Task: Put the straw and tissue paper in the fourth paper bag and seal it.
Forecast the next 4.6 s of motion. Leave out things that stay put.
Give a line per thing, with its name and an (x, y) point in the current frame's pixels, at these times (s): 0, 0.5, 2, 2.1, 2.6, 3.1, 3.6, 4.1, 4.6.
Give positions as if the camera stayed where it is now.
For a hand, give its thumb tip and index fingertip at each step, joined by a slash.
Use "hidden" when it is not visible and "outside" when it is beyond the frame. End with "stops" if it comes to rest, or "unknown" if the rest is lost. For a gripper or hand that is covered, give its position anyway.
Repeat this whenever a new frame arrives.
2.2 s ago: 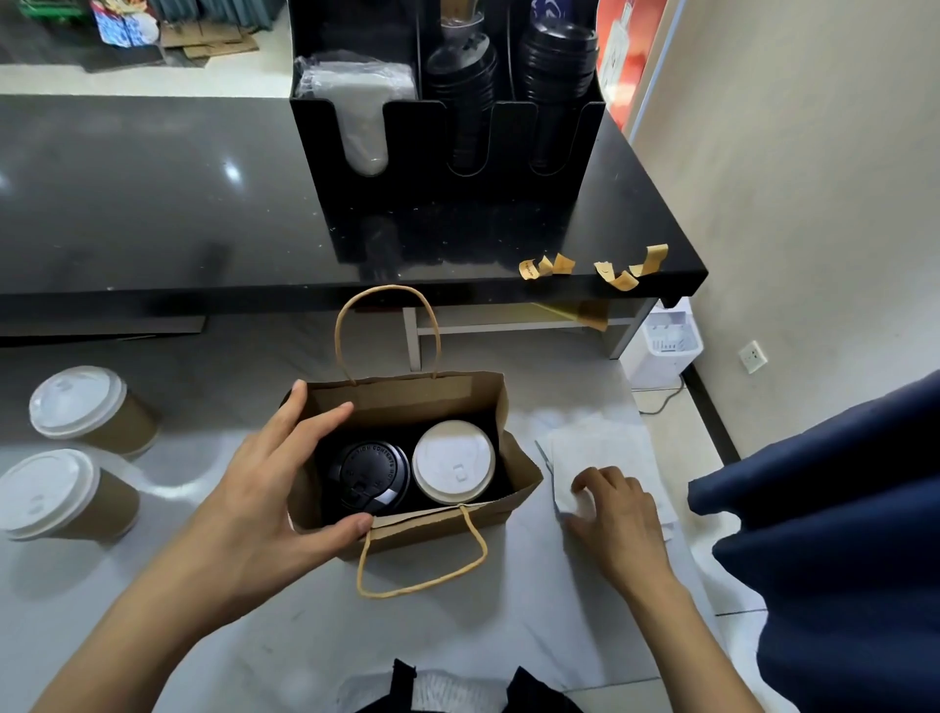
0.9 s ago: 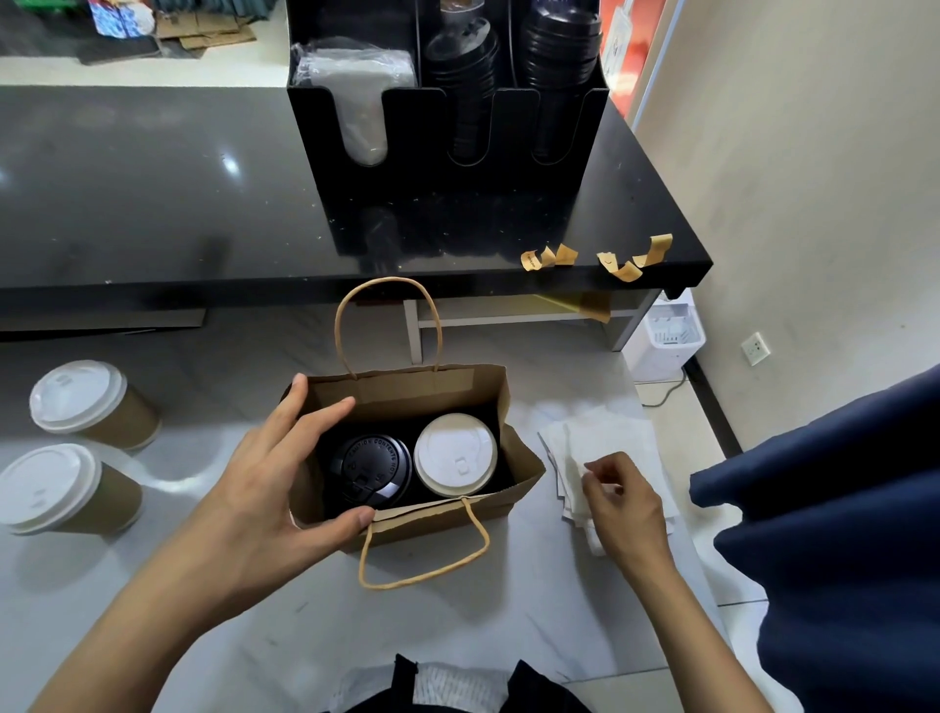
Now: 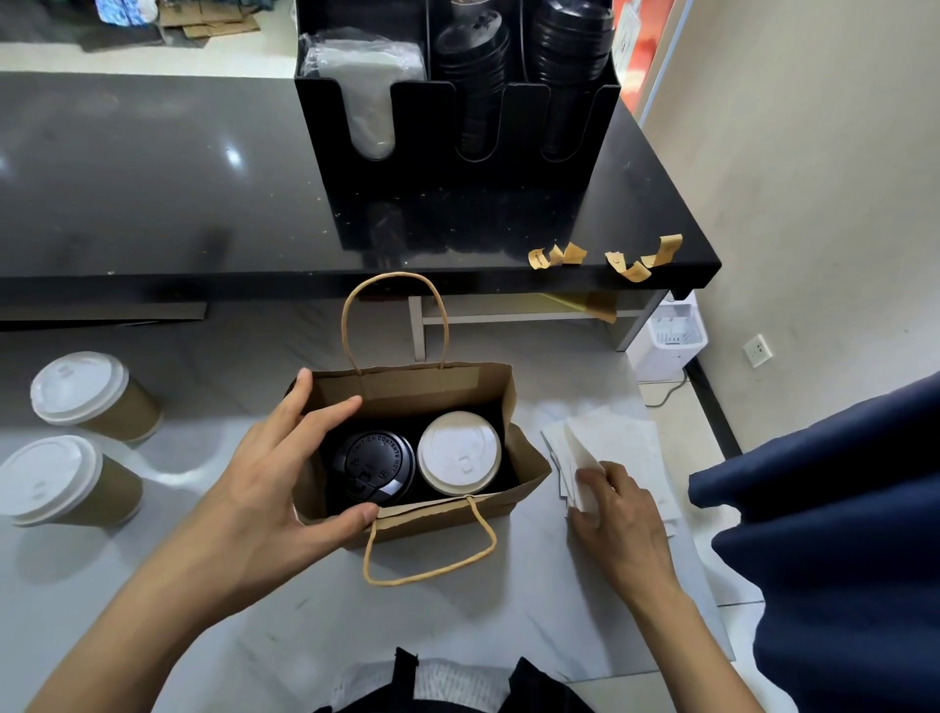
white tissue paper: (599, 454) (604, 452) (585, 453) (585, 450) (573, 462) hidden hidden hidden hidden
right hand: (583, 519)/(586, 492) (590, 490)/(594, 496) (587, 512)/(583, 494) (583, 505)/(581, 489) (565, 410)/(559, 407) unknown

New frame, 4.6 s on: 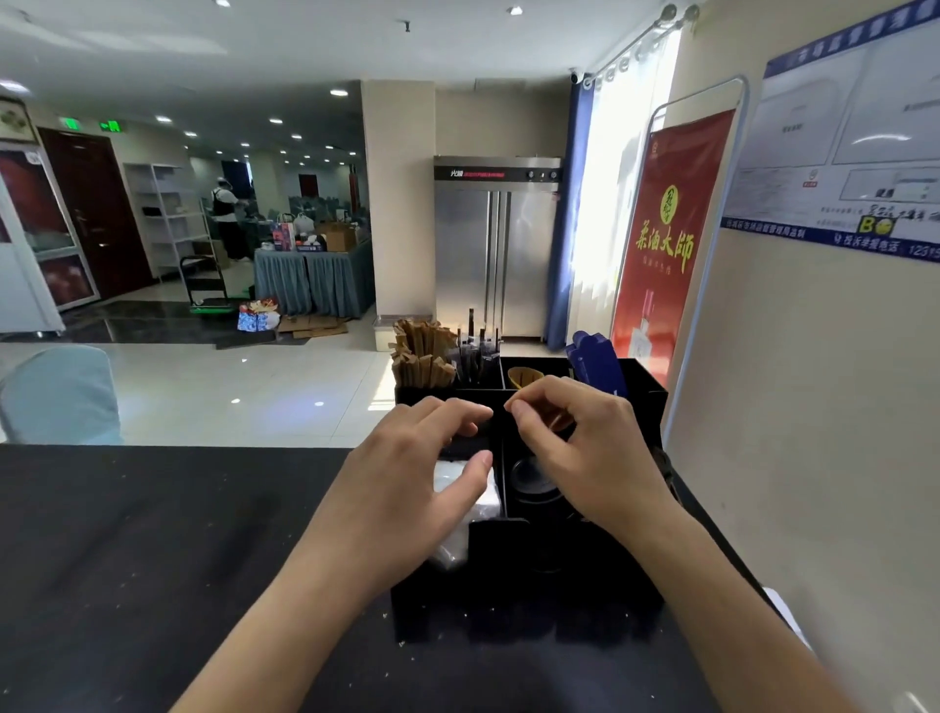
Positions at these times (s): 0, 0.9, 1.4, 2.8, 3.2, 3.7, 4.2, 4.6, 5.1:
wrapped black straws: hidden (462, 350) (464, 351) (505, 310) (509, 306) (518, 443) (542, 707) outside outside
left hand: (494, 458)/(500, 407) (457, 422)/(464, 401) (465, 432)/(472, 408) (455, 436)/(466, 415) (467, 426)/(453, 371) (484, 563)/(476, 507) outside outside outside
right hand: (517, 406)/(511, 410) (457, 364)/(469, 354) (456, 362)/(464, 359) (517, 259)/(526, 258) (529, 234)/(539, 233) (537, 389)/(533, 381) outside/(531, 668) outside outside

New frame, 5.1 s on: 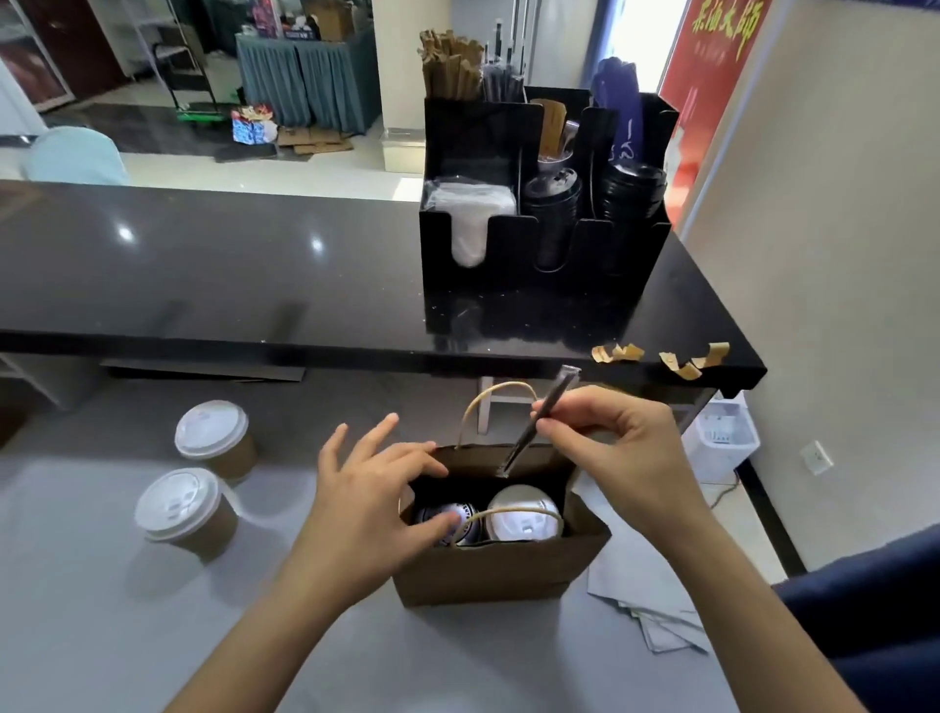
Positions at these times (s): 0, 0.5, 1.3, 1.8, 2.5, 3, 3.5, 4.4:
brown paper bag: (496, 535) (485, 532) (494, 520) (502, 515) stops
white tissue paper: (634, 566) (634, 566) (634, 566) (634, 566) (662, 525) (660, 547) (653, 539) (663, 530)
left hand: (459, 516)/(447, 475) (466, 571)/(443, 437) (462, 566)/(440, 432) (458, 561)/(450, 439) (455, 556)/(454, 440) (455, 560)/(454, 443) (456, 563)/(455, 444) (462, 564)/(454, 444)
right hand: (541, 429)/(534, 414) (492, 480)/(483, 479) (551, 457)/(540, 453) (626, 554)/(624, 536) (668, 561)/(654, 551) (680, 551)/(674, 516) (632, 622)/(634, 600) (658, 563)/(662, 559)

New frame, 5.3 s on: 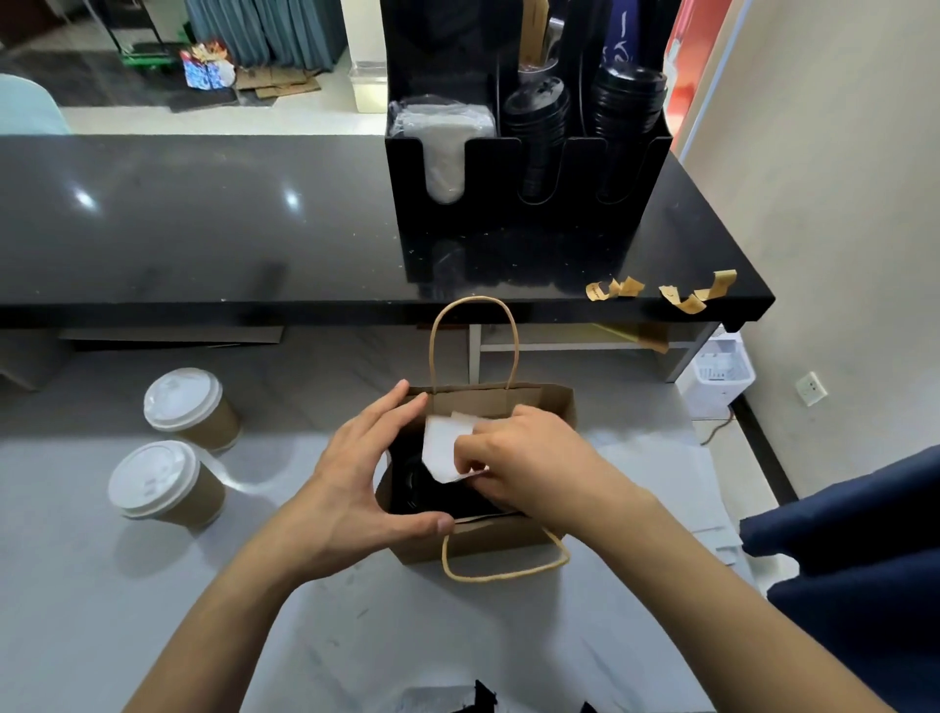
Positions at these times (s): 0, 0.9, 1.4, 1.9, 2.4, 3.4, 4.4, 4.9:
brown paper bag: (477, 485) (488, 481) (485, 489) (480, 490) (486, 493) (486, 499) stops
white tissue paper: (452, 445) (481, 465) (481, 465) (481, 465) hidden hidden hidden hidden
left hand: (449, 530)/(429, 396) (443, 532)/(426, 410) (394, 528)/(372, 409) (397, 497)/(398, 472) (406, 482)/(414, 443) (402, 463)/(418, 451) stops
right hand: (468, 473)/(461, 463) (584, 394)/(585, 417) (592, 416)/(568, 452) (555, 498)/(554, 462) (568, 466)/(585, 435) (564, 463)/(570, 439) (602, 281)/(597, 279) (599, 275)/(598, 278)

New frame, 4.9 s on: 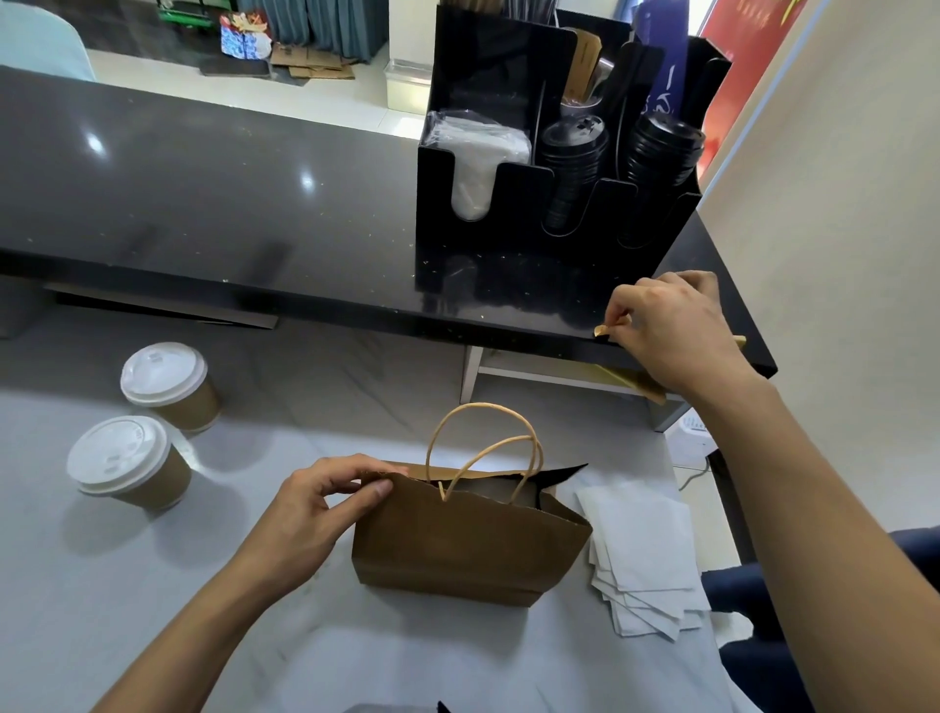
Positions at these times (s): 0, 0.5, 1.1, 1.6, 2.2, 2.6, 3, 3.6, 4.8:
brown paper bag: (468, 534) (473, 538) (479, 546) (489, 547) (479, 553) (478, 551) (482, 557) stops
tan sealing sticker: (602, 331) (580, 344) (575, 423) (380, 547) (411, 514) (408, 514) (410, 517) (410, 533) hidden
left hand: (382, 485)/(402, 472) (387, 489)/(405, 474) (395, 501)/(414, 481) (404, 523)/(413, 508) (400, 531)/(401, 523) (397, 530)/(389, 520) (396, 528)/(419, 507) (403, 528)/(426, 512) (418, 517)/(418, 520)
right hand: (612, 320)/(611, 322) (586, 337)/(592, 339) (600, 439)/(604, 431) (427, 571)/(419, 544) (439, 533)/(435, 517) (436, 547)/(427, 517) (430, 536)/(423, 528) (431, 536)/(426, 529) (422, 559)/(428, 553)

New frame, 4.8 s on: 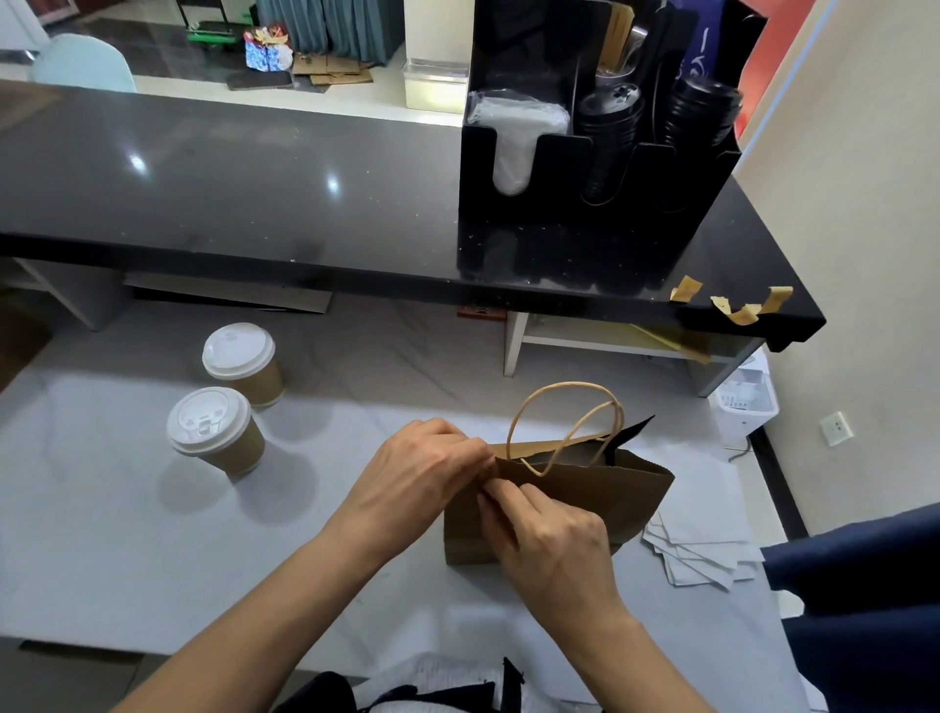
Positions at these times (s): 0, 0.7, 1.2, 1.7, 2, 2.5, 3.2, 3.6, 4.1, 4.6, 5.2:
brown paper bag: (552, 495) (539, 498) (497, 483) (499, 482) (503, 483) (498, 482) (500, 478) stops
tan sealing sticker: (686, 290) (686, 290) (686, 290) (686, 290) (686, 290) (686, 290) (686, 290) (686, 290) (686, 290) (695, 280) (593, 379)
left hand: (487, 457)/(483, 464) (464, 458)/(489, 445) (425, 426)/(445, 421) (440, 409)/(435, 391) (517, 473)/(522, 462) (535, 452)/(540, 383) (555, 427)/(560, 413) (560, 427)/(555, 424) (564, 426)/(558, 422) (561, 434)/(558, 431) (560, 434)/(557, 430)
right hand: (490, 497)/(495, 493) (580, 480)/(581, 482) (580, 475)/(599, 450) (579, 459)/(588, 441) (583, 455)/(604, 436) (588, 451)/(606, 418) (587, 443)/(592, 413) (585, 438)/(588, 425) (691, 298)/(706, 287) (693, 283)/(691, 296) (585, 395)/(588, 401)

